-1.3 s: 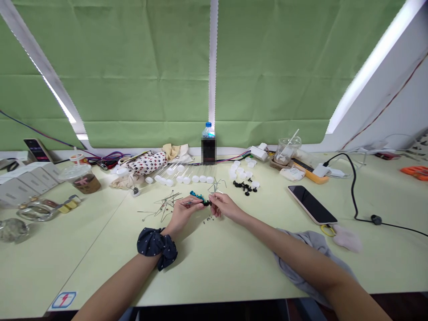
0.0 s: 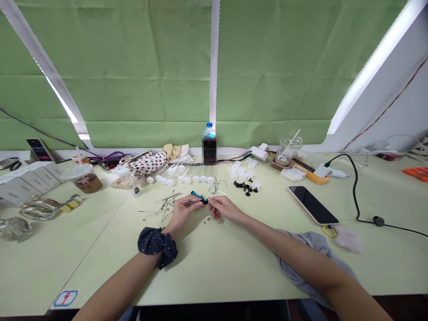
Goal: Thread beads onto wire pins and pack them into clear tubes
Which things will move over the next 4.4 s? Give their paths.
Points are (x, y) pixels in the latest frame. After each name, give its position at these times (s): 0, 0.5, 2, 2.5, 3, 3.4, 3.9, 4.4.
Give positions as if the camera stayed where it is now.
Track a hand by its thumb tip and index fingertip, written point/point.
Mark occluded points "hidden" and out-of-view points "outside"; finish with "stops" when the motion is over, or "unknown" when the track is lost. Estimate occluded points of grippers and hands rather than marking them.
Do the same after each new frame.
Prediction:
right hand: (209, 198)/(210, 210) (209, 199)/(212, 210) (208, 199)/(210, 211) (209, 197)/(211, 209) (208, 197)/(211, 210) (209, 197)/(211, 210) (212, 195)/(210, 200) (213, 196)/(211, 193)

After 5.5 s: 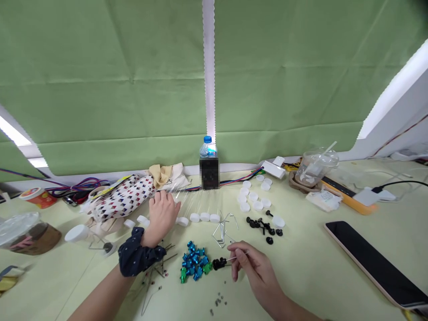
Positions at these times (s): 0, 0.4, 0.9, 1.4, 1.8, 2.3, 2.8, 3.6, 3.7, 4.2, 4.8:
black bead on a wire pin: (219, 263) (221, 256) (234, 230) (230, 249) (224, 258) (221, 266) (215, 269) (208, 272) (207, 273) (207, 283) (205, 289)
clear tube with white base: hidden (164, 211) (190, 248) (201, 262) (204, 266) (208, 269) (206, 267) (205, 267) (205, 268) (207, 277) (214, 287)
left hand: (179, 202)/(171, 201) (175, 220)/(169, 218) (182, 263)/(180, 254) (186, 281)/(185, 269) (187, 289)/(186, 277) (190, 292)/(189, 278) (187, 289)/(187, 275) (186, 288)/(186, 270) (185, 288)/(187, 271) (189, 291)/(190, 275) (195, 300)/(198, 284)
right hand: (239, 251)/(229, 253) (242, 247)/(231, 246) (264, 229)/(249, 223) (261, 232)/(248, 235) (255, 237)/(244, 248) (252, 239)/(241, 250) (248, 240)/(236, 247) (245, 254)/(235, 246) (244, 255)/(233, 245) (239, 272)/(233, 259) (235, 288)/(238, 271)

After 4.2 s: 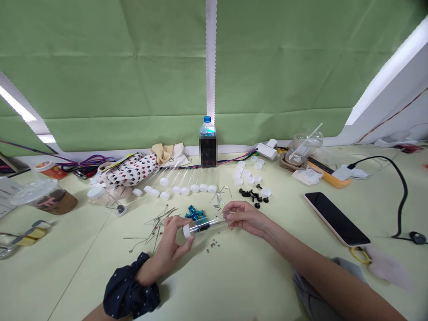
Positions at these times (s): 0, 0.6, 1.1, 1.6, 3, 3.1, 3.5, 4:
black bead on a wire pin: (204, 226) (202, 233) (191, 218) (193, 219) stops
clear tube with white base: (204, 226) (210, 230) (199, 213) stops
white tube cap: (265, 193) (265, 193) (265, 193) (265, 193) hidden hidden (264, 188) (239, 187)
small silver hex key: (221, 222) (221, 222) (221, 222) (220, 225) (215, 203) stops
left hand: (190, 235)/(191, 223) (195, 240)/(196, 229) (185, 225)/(185, 216) (186, 225)/(186, 217) (188, 227)/(185, 218) stops
right hand: (229, 218)/(225, 212) (225, 229)/(229, 221) (225, 211)/(227, 213) (229, 223)/(226, 228) (253, 187)/(253, 187) (261, 188)/(261, 188) (263, 192)/(263, 190) (241, 191)/(247, 190)

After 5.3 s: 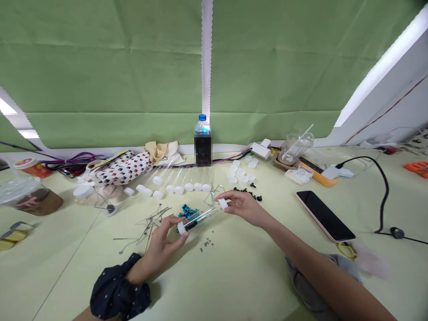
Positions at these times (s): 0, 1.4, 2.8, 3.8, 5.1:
black bead on a wire pin: (191, 225) (191, 229) (104, 219) stops
clear tube with white base: (200, 218) (199, 224) (93, 214) stops
white tube cap: (223, 204) (217, 210) (74, 204) stops
left hand: (184, 234)/(183, 221) (192, 236)/(196, 220) (105, 227)/(90, 224) (182, 204)/(183, 204) (180, 235)/(177, 227)
right hand: (225, 210)/(218, 199) (219, 223)/(212, 199) (224, 199)/(222, 204) (221, 207)/(218, 209) (220, 212)/(217, 214)

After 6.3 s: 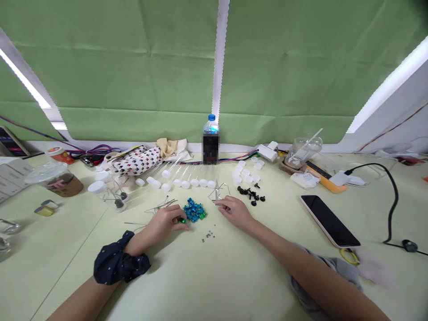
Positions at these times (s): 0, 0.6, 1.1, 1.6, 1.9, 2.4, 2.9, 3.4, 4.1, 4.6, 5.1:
small silver hex key: (217, 204) (218, 205) (218, 205) (217, 203) (208, 215) (209, 217) (212, 216) (211, 216) (212, 217) (208, 222) (209, 225)
shiny green bead: (183, 221) (185, 223) (185, 223) (185, 223) (185, 223) (185, 223) (185, 222) (187, 223) (191, 220) (193, 228) (201, 234)
silver wire pin: hidden hidden (161, 205) (166, 198) (185, 213) (187, 219) (180, 221) (181, 222) (184, 220) (186, 229) (195, 233)
left hand: (190, 228)/(188, 223) (168, 202)/(165, 202) (160, 205)/(158, 207) (168, 198)/(170, 199) (190, 214)/(190, 215) (194, 227)/(193, 217) (187, 227)/(186, 225) (188, 226)/(191, 223) (190, 225)/(192, 219) (195, 232)/(199, 225) (202, 241)/(207, 234)
right hand: (221, 208)/(215, 205) (221, 208)/(216, 206) (221, 209)/(217, 206) (221, 207)/(216, 204) (210, 225)/(207, 217) (210, 219)/(210, 222) (213, 216)/(213, 219) (212, 216)/(212, 220) (213, 216)/(214, 221) (213, 218)/(213, 222) (210, 221)/(211, 224)

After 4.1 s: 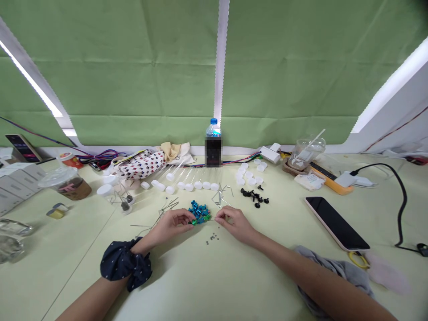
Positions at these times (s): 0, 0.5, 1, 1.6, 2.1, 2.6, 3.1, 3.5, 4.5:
small silver hex key: (216, 218) (211, 223) (213, 226) (213, 226) (211, 226) (225, 203) (231, 213) (231, 212) hidden
shiny green bead: (195, 222) (197, 229) (205, 236) (207, 237) (207, 238) (200, 221) (199, 218) stops
silver wire pin: (189, 222) (191, 230) (199, 235) (201, 235) (201, 235) (193, 221) stops
left hand: (194, 226)/(196, 220) (199, 233)/(203, 226) (206, 242)/(211, 235) (207, 244)/(213, 235) (207, 241)/(212, 236) (199, 224)/(203, 218) (197, 220)/(200, 214) stops
right hand: (217, 218)/(218, 223) (217, 220)/(217, 224) (213, 222)/(214, 225) (213, 221)/(214, 226) (213, 221)/(210, 223) (227, 203)/(228, 204) (231, 209)/(233, 209) (233, 218)/(231, 211) (225, 229)/(219, 231)

